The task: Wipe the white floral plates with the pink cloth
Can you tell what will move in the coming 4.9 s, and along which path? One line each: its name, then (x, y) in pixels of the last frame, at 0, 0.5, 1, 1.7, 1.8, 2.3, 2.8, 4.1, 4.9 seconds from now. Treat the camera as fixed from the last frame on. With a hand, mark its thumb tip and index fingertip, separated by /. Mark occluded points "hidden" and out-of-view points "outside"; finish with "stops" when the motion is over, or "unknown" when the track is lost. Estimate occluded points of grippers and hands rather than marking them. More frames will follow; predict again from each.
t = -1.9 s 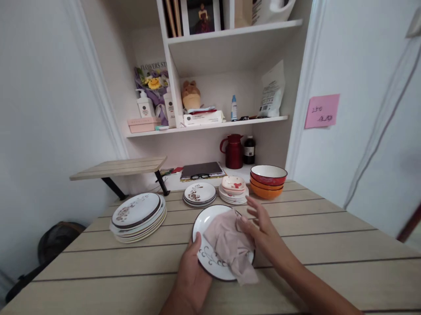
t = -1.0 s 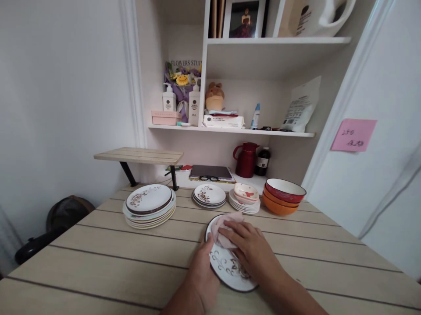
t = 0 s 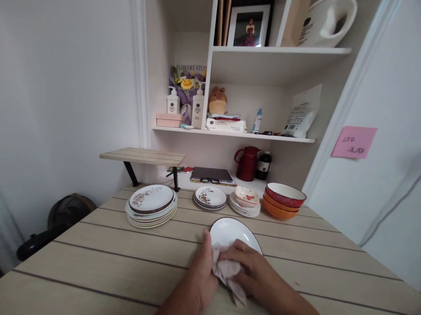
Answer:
white floral plate with dark rim: (236, 249) (231, 252) (234, 253) (239, 260) (239, 263) (235, 255) (234, 255) (236, 252) (239, 258)
pink cloth: (228, 270) (230, 232) (225, 259) (226, 243) (227, 231) (227, 263) (247, 260) (228, 272) (226, 265)
left hand: (211, 230)/(231, 231) (214, 231)/(218, 226) (211, 228)/(233, 232) (218, 231)/(227, 229) (218, 232)/(225, 229) (215, 232)/(225, 231) (216, 233)/(222, 230) (215, 231)/(227, 232) (212, 230)/(230, 234)
right hand: (239, 276)/(220, 266) (241, 239)/(228, 229) (235, 265)/(220, 253) (233, 249)/(222, 234) (236, 242)/(224, 227) (235, 271)/(219, 259) (255, 269)/(245, 259) (233, 279)/(223, 265) (237, 271)/(219, 260)

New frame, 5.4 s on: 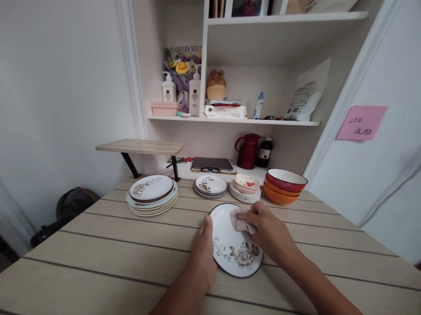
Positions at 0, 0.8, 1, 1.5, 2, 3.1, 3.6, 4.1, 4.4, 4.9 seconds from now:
pink cloth: (241, 221) (235, 263) (224, 223) (230, 256) (239, 253) (233, 223) (225, 235) (250, 230) (226, 256) (220, 221)
left hand: (212, 216)/(221, 217) (210, 216)/(226, 220) (210, 215)/(226, 218) (208, 215)/(229, 222) (214, 216)/(232, 220) (219, 215)/(233, 218) (218, 216)/(231, 218) (221, 218)/(226, 216) (221, 217)/(228, 218) (214, 213)/(230, 217)
right hand: (251, 230)/(238, 219) (244, 265)/(227, 258) (231, 233)/(218, 220) (238, 262)/(222, 247) (240, 263)/(228, 242) (243, 229)/(230, 208) (237, 249)/(222, 236) (260, 243)/(247, 232) (237, 260)/(222, 247) (231, 232)/(213, 218)

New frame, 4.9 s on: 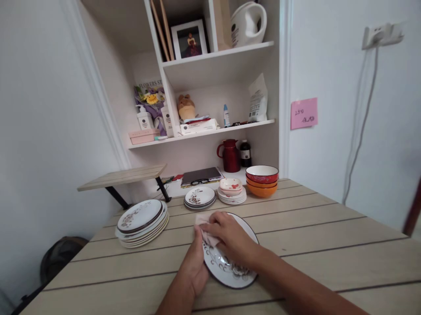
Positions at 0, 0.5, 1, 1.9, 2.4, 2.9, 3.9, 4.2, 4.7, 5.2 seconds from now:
white floral plate with dark rim: (230, 250) (226, 247) (225, 245) (229, 247) (226, 249) (226, 246) (223, 244) (223, 242) (224, 246) (227, 248)
pink cloth: (208, 230) (233, 249) (238, 240) (216, 255) (237, 261) (235, 228) (225, 224) (210, 257) (233, 249) (229, 227)
left hand: (201, 224)/(218, 224) (209, 226)/(213, 223) (205, 226)/(213, 225) (201, 224)/(217, 226) (203, 225)/(214, 225) (207, 225)/(210, 222) (200, 224)/(210, 222) (196, 223)/(217, 225) (199, 223)/(216, 225) (204, 223)/(214, 224)
right hand: (220, 238)/(201, 229) (249, 251)/(227, 254) (247, 246)/(236, 242) (227, 264)/(211, 247) (245, 263)/(232, 254) (242, 234)/(233, 226) (238, 233)/(224, 220) (219, 263)/(208, 250) (242, 254)/(233, 246) (240, 233)/(228, 223)

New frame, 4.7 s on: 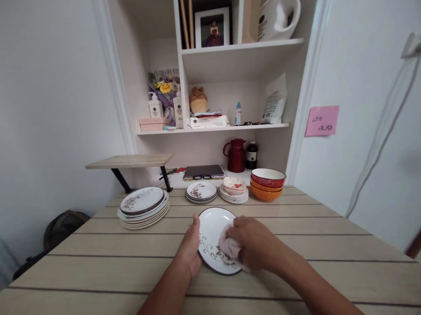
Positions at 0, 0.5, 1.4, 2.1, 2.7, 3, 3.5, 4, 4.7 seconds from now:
pink cloth: (230, 245) (229, 223) (227, 243) (228, 261) (227, 224) (220, 244) (218, 215) (221, 261) (222, 266)
right hand: (239, 251)/(231, 242) (239, 231)/(228, 219) (236, 250)/(226, 243) (231, 266)/(224, 261) (231, 232)/(223, 221) (224, 253)/(212, 237) (225, 227)/(213, 210) (240, 257)/(220, 268) (233, 263)/(215, 263)

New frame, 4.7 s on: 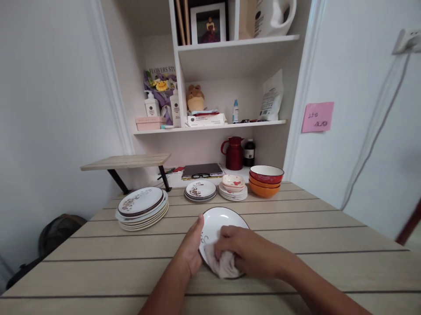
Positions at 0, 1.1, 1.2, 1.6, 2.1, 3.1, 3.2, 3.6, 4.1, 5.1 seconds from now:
white floral plate with dark rim: (225, 242) (225, 243) (224, 241) (227, 242) (225, 243) (227, 245) (229, 245) (228, 247) (230, 248) (230, 250)
pink cloth: (224, 263) (217, 249) (213, 238) (222, 220) (213, 241) (225, 229) (232, 231) (225, 248) (234, 242) (231, 254)
right hand: (236, 260)/(218, 261) (227, 260)/(215, 244) (221, 248)/(211, 231) (231, 228)/(224, 216) (220, 245)/(213, 232) (227, 233)/(225, 224) (233, 236)/(231, 227) (225, 256)/(224, 247) (235, 242)/(234, 238) (232, 259)/(230, 253)

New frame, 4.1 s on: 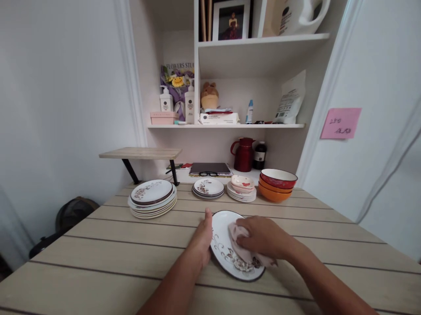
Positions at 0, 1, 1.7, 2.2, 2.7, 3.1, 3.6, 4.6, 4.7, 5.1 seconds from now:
pink cloth: (241, 241) (238, 252) (242, 250) (227, 224) (227, 251) (238, 224) (222, 243) (224, 222) (235, 221) (225, 248)
right hand: (242, 241)/(241, 237) (239, 256)/(237, 251) (242, 249)/(242, 245) (228, 227)/(231, 223) (228, 256)/(228, 250) (240, 228)/(241, 224) (221, 245)/(223, 242) (226, 227)/(228, 222) (241, 227)/(239, 221) (231, 256)/(227, 250)

